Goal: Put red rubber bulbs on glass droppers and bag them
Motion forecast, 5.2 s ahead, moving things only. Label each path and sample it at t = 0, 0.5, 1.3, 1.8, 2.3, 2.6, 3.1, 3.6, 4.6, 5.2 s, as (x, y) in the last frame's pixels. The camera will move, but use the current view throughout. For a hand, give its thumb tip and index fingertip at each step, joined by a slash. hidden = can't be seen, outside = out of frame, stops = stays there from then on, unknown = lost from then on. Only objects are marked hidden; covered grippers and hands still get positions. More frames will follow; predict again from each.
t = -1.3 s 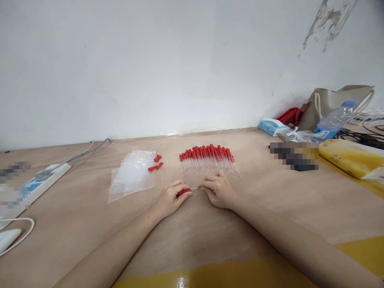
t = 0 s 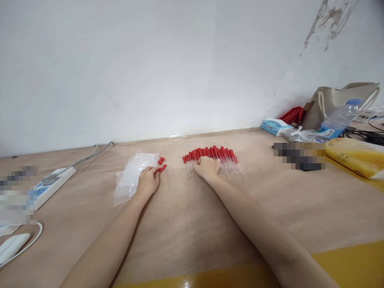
red rubber bulb: (158, 170) (155, 169) (181, 176) (185, 183) (190, 188) (189, 188) (183, 177) (186, 153) hidden hidden
red rubber bulb: (160, 160) (160, 160) (160, 160) (160, 160) (160, 160) (160, 160) (160, 160) (160, 160) (159, 157) (153, 164)
clear glass dropper tube: hidden (173, 175) (200, 177) (197, 183) (199, 186) (198, 187) (194, 182) (188, 166) hidden hidden
left hand: (158, 171)/(162, 168) (156, 170)/(159, 166) (183, 178)/(185, 174) (188, 184)/(190, 183) (192, 189)/(193, 191) (192, 189)/(192, 192) (185, 173)/(179, 171) (191, 155)/(188, 152) (161, 157)/(160, 158) (160, 160)/(158, 162)
right hand: (197, 162)/(199, 167) (173, 172)/(177, 174) (207, 179)/(202, 177) (206, 185)/(201, 186) (207, 184)/(202, 186) (203, 185)/(200, 187) (198, 183)/(194, 185) (212, 178)/(209, 178) (199, 179)/(198, 182) (177, 168)/(182, 170)

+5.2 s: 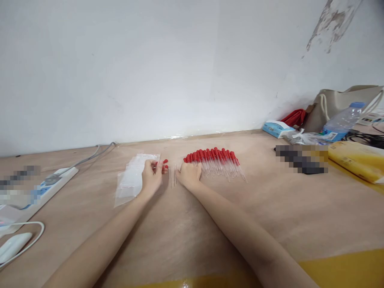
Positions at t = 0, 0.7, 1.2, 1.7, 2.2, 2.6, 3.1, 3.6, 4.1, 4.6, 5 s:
red rubber bulb: (154, 166) (179, 186) (184, 191) (189, 198) (189, 184) (201, 163) hidden hidden hidden hidden hidden
red rubber bulb: (165, 162) (165, 162) (165, 162) (165, 162) (165, 162) (165, 162) (165, 162) (165, 160) (172, 166) (185, 185) (187, 186)
clear glass dropper tube: (176, 176) (196, 178) (197, 189) (199, 195) (199, 185) hidden hidden hidden hidden hidden hidden
clear glass dropper tube: hidden (176, 175) (176, 175) (176, 175) hidden hidden hidden (178, 177) (193, 176) (198, 184) (198, 186)
left hand: (161, 161)/(159, 163) (182, 187)/(185, 184) (188, 192)/(191, 189) (193, 199)/(195, 199) (182, 185)/(184, 177) (169, 179)/(169, 174) (165, 174)/(164, 171) (167, 162)/(169, 160) (172, 163)/(172, 159) (188, 187)/(186, 183) (188, 187)/(191, 185)
right hand: (178, 169)/(182, 171) (199, 179)/(197, 178) (203, 192)/(199, 192) (204, 194)/(200, 197) (206, 187)/(198, 186) (199, 163)/(197, 164) (192, 165)/(195, 165) (181, 175)/(185, 175) (196, 177)/(195, 175) (208, 189)/(203, 187) (206, 190)/(202, 189)

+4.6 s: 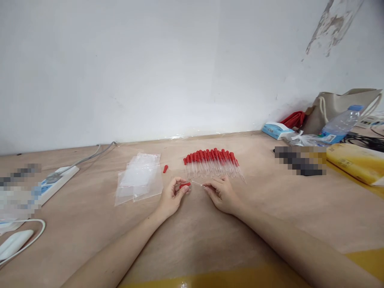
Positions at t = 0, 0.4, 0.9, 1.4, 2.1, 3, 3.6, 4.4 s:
red rubber bulb: (185, 185) (187, 185) (187, 194) (189, 197) (173, 161) (182, 161) stops
red rubber bulb: (166, 169) (166, 169) (166, 169) (166, 169) hidden (164, 169) (162, 161) (188, 191)
clear glass dropper tube: (198, 184) (198, 186) (200, 192) (199, 195) (181, 178) (183, 172) stops
clear glass dropper tube: (170, 175) (170, 175) (170, 175) (170, 175) (170, 175) (170, 175) (174, 172) (204, 189)
left hand: (188, 186)/(185, 183) (188, 187)/(191, 185) (192, 194)/(194, 194) (194, 198)/(195, 198) (178, 165)/(173, 162) (166, 165)/(164, 164) (167, 163)/(166, 161) (192, 194)/(194, 190)
right hand: (207, 189)/(202, 187) (206, 190)/(201, 189) (211, 189)/(202, 190) (206, 192)/(204, 196) (208, 188)/(205, 183) (197, 185)/(199, 186) (177, 175)/(178, 177) (213, 191)/(206, 189)

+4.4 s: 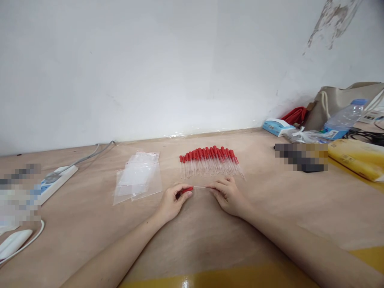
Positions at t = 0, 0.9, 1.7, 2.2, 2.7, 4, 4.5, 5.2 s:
red rubber bulb: (187, 190) (188, 197) (176, 155) (182, 155) hidden hidden hidden hidden
clear glass dropper tube: (201, 187) (201, 194) (180, 173) (182, 168) hidden hidden hidden hidden
clear zip bag: (146, 174) (146, 174) (146, 174) (146, 174) (146, 174) (170, 197) (188, 202) (198, 198)
left hand: (191, 192)/(193, 189) (195, 198)/(197, 200) (180, 157)/(178, 155) (186, 155)/(183, 153) (187, 213)/(193, 195) (165, 199)/(173, 191) (191, 220)/(199, 201) (194, 208)/(202, 198)
right hand: (212, 189)/(205, 188) (208, 194)/(202, 196) (215, 187)/(211, 179) (220, 185)/(215, 180) (216, 197)/(208, 186) (216, 197)/(207, 186) (217, 153)/(216, 152) (228, 136)/(228, 139)

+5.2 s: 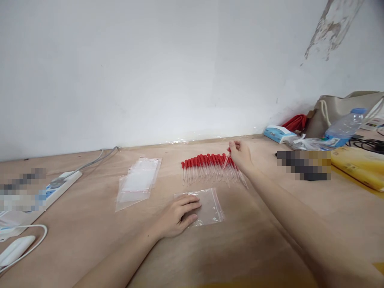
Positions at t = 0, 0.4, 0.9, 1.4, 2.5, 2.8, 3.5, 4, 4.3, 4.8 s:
glass dropper with red bulb: (227, 158) (232, 186) (215, 198) (205, 204) stops
glass dropper with red bulb: hidden hidden hidden hidden (223, 160) (232, 157) (215, 194) (201, 202) stops
left hand: (196, 216)/(204, 206) (196, 216)/(204, 204) (196, 216)/(202, 197) (195, 211)/(201, 196) (190, 211)/(197, 202) (189, 211)/(197, 202) (190, 212)/(194, 195) (191, 212)/(196, 199) stops
right hand: (229, 143)/(230, 146) (241, 172)/(242, 175) (223, 195)/(225, 193) (217, 205)/(218, 200) (218, 155)/(218, 155) (230, 148)/(232, 148) (224, 188)/(226, 188) (224, 188)/(220, 183) (220, 161)/(221, 163) (217, 159)/(220, 162)

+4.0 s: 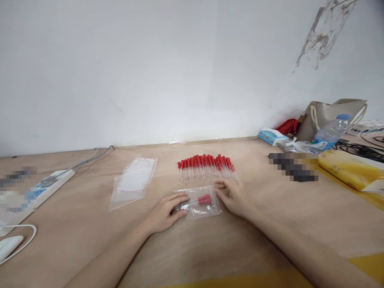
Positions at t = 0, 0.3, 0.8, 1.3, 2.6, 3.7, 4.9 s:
glass dropper with red bulb: hidden (217, 163) (216, 162) (230, 180) (198, 200) stops
glass dropper with red bulb: hidden hidden hidden hidden hidden (224, 160) (225, 184)
right hand: (219, 188)/(215, 183) (216, 162)/(217, 164) (213, 160)/(216, 163) (227, 175)/(234, 166) (218, 187)/(214, 187) (220, 155)/(220, 156) (231, 174)/(233, 176)

